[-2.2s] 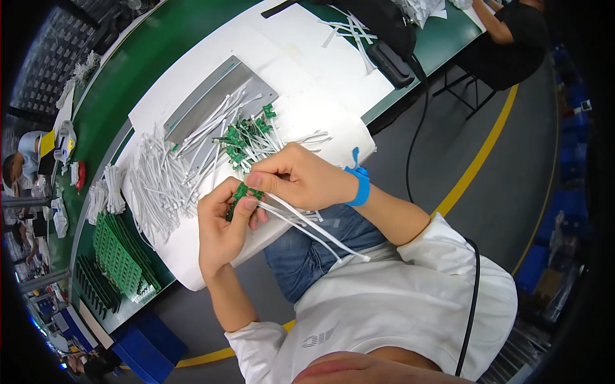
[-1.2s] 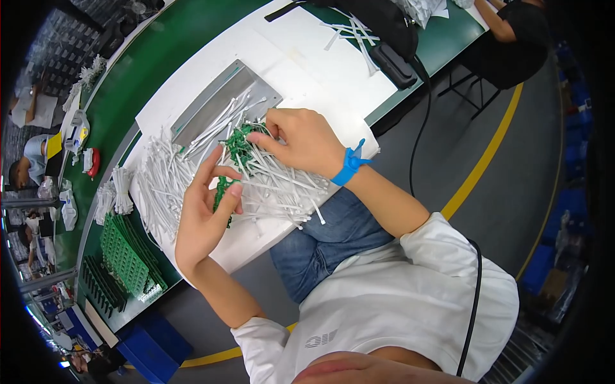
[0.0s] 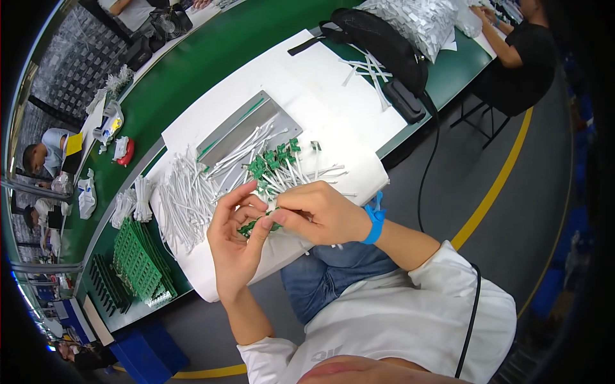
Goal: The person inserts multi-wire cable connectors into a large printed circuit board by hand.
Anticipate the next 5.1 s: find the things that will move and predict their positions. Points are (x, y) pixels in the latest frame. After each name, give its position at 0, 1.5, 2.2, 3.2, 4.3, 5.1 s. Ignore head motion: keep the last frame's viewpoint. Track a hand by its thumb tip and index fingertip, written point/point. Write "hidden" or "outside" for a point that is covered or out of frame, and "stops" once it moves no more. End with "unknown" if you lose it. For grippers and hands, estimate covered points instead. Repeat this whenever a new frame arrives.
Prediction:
strip of small green circuit boards with white cables: (256, 226) (260, 199) (274, 219) (269, 201) (275, 203) hidden
left hand: (270, 220)/(253, 187) (272, 202)/(265, 182) (286, 218)/(289, 219) (278, 210)/(279, 205) (281, 210)/(281, 208) (160, 170)/(156, 145)
right hand: (277, 217)/(294, 216) (291, 146)/(297, 151) (275, 209)/(286, 219) (279, 204)/(296, 206) (279, 196)/(289, 204) (291, 130)/(306, 141)

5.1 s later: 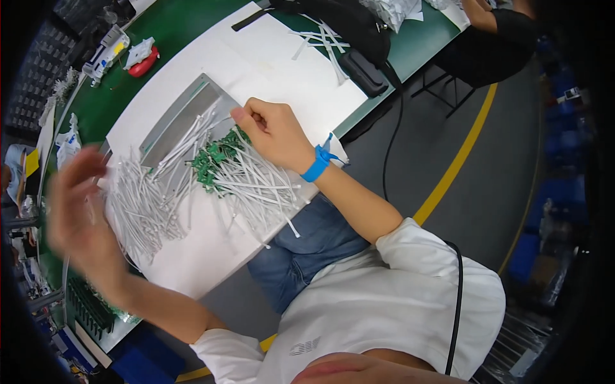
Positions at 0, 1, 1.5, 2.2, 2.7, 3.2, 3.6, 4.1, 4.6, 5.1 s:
bunch of small green boards with white cables: (240, 171) (240, 171) (228, 164) (233, 151) (231, 155) (248, 151) (275, 46) outside outside outside
right hand: (239, 114)/(257, 124) (261, 143)/(292, 110) (216, 207)/(254, 141) (246, 182)/(264, 140) (253, 160)/(258, 141) (274, 141)/(264, 123) (283, 81)/(291, 77) outside outside outside

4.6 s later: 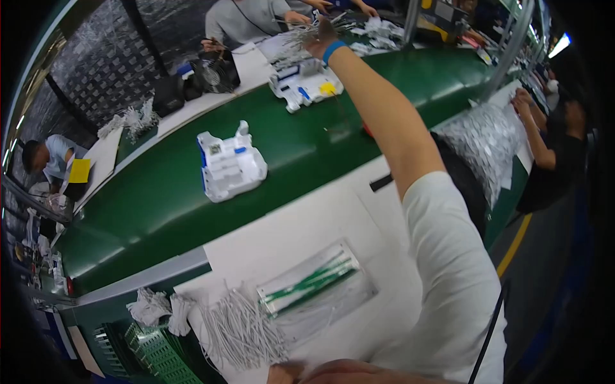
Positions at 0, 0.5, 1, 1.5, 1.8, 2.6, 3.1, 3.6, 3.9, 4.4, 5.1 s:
bunch of small green boards with white cables: (300, 42) (270, 66) stops
large green circuit board panel: (163, 355) (163, 355) (163, 355) (163, 355) (163, 355) (163, 355) (150, 365) (235, 378) (320, 360) (322, 340) (341, 338)
bunch of white connector cables: (317, 312) (317, 312) (317, 312) (317, 312) (301, 304) (272, 318) (276, 309) (290, 296) stops
single white connector cable: (353, 311) (353, 311) (353, 311) (334, 326) (329, 324) (279, 325) (284, 322) hidden hidden hidden hidden
left hand: (297, 377)/(294, 378) (291, 375)/(286, 377) (284, 366)/(282, 371) (297, 348)/(267, 330) (299, 325)/(290, 304) (163, 360)/(120, 352) (159, 356)/(114, 342) outside/(221, 351) (284, 354)/(305, 343) (271, 340)/(269, 335) (323, 344)/(321, 322)
right hand: (285, 42)/(284, 46) (314, 28)/(312, 35) (356, 290)/(362, 278) (348, 329)/(350, 321) (348, 325)/(352, 321) (290, 313)/(298, 306) (299, 325)/(300, 315) (318, 368)/(289, 347) (355, 369)/(332, 357) (344, 348)/(341, 323) (429, 292)/(441, 278)

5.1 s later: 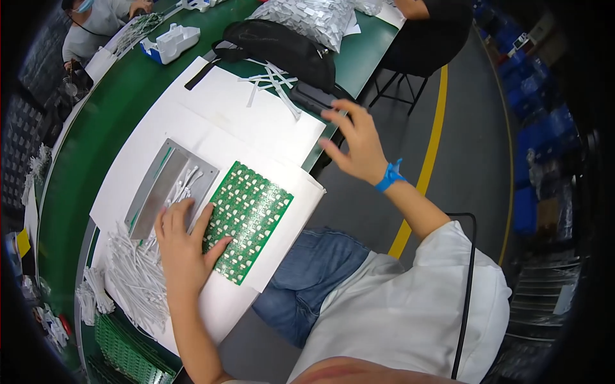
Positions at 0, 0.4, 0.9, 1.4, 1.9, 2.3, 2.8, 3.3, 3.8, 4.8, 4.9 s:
bunch of white connector cables: (183, 187) (183, 187) (183, 209) (179, 200) (132, 162) (121, 166) (107, 172) (116, 180) (92, 275) (113, 298) (116, 296)
black rectangular power bank: (312, 98) (302, 89) stops
left hand: (227, 239)/(206, 209) (199, 228)/(187, 211) (180, 228)/(169, 214) (175, 220)/(170, 201) (129, 164)/(135, 141) (88, 160)/(98, 142) (81, 162)/(117, 132) (120, 137)/(148, 171) (102, 264)/(98, 262) (124, 300)/(118, 298) (131, 299)/(122, 294)
right hand: (324, 142)/(327, 119) (305, 93)/(310, 81) (180, 210)/(172, 190) (185, 196)/(179, 185) (191, 73)/(179, 90) (155, 174)/(142, 143) (170, 142)/(147, 178) (168, 147)/(163, 177) (157, 158)/(158, 198) (169, 203)/(171, 206) (171, 205)/(174, 207)

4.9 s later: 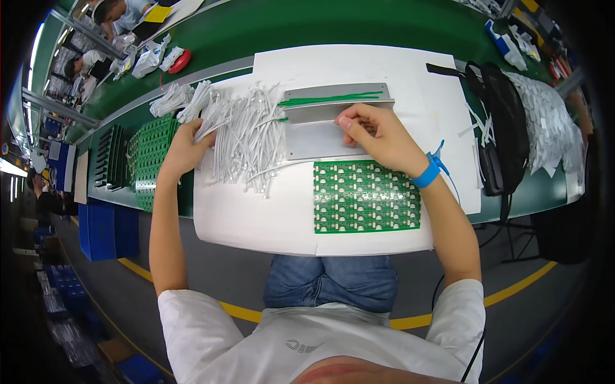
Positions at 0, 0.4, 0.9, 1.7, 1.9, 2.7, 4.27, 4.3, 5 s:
large green circuit board panel: (366, 197) (366, 197) (366, 197) (366, 197) (366, 197) (366, 197) (352, 204) (351, 206) (342, 200)
bunch of white connector cables: (207, 120) (225, 133) (231, 130) stops
left hand: (214, 135)/(210, 124) (224, 153)/(210, 122) (309, 240)/(320, 202) (211, 140)/(199, 128) (217, 132)/(207, 125) (210, 134)/(209, 113) (329, 261)/(339, 232) (329, 259)/(341, 235) (314, 244)/(330, 204)
right hand: (343, 124)/(340, 127) (348, 132)/(353, 128) (349, 129)/(359, 128) (331, 125)/(343, 128) (332, 123)/(343, 127) (330, 124)/(340, 127) (348, 125)/(360, 130) (352, 125)/(364, 129) (347, 127)/(361, 133)

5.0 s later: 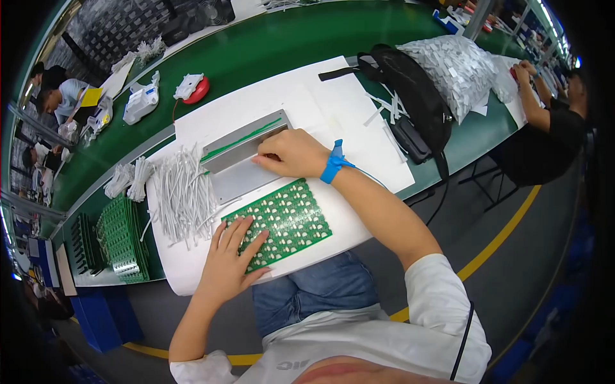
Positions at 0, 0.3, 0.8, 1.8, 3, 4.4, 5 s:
large green circuit board panel: (278, 226) (274, 220) (265, 222) stops
bunch of white connector cables: (165, 192) (165, 192) (165, 192) (153, 193) (138, 209) (253, 247) (260, 237)
left hand: (268, 270)/(266, 233) (267, 263)/(265, 227) (239, 253)/(237, 231) (161, 200)/(162, 197) (150, 206)/(162, 201) (233, 238)/(229, 231) (247, 253)/(242, 245)
right hand: (257, 162)/(274, 162) (259, 162)/(273, 162) (261, 161)/(271, 159) (263, 160)/(272, 157) (261, 159)/(274, 158) (250, 250)/(243, 245) (257, 253)/(258, 248)

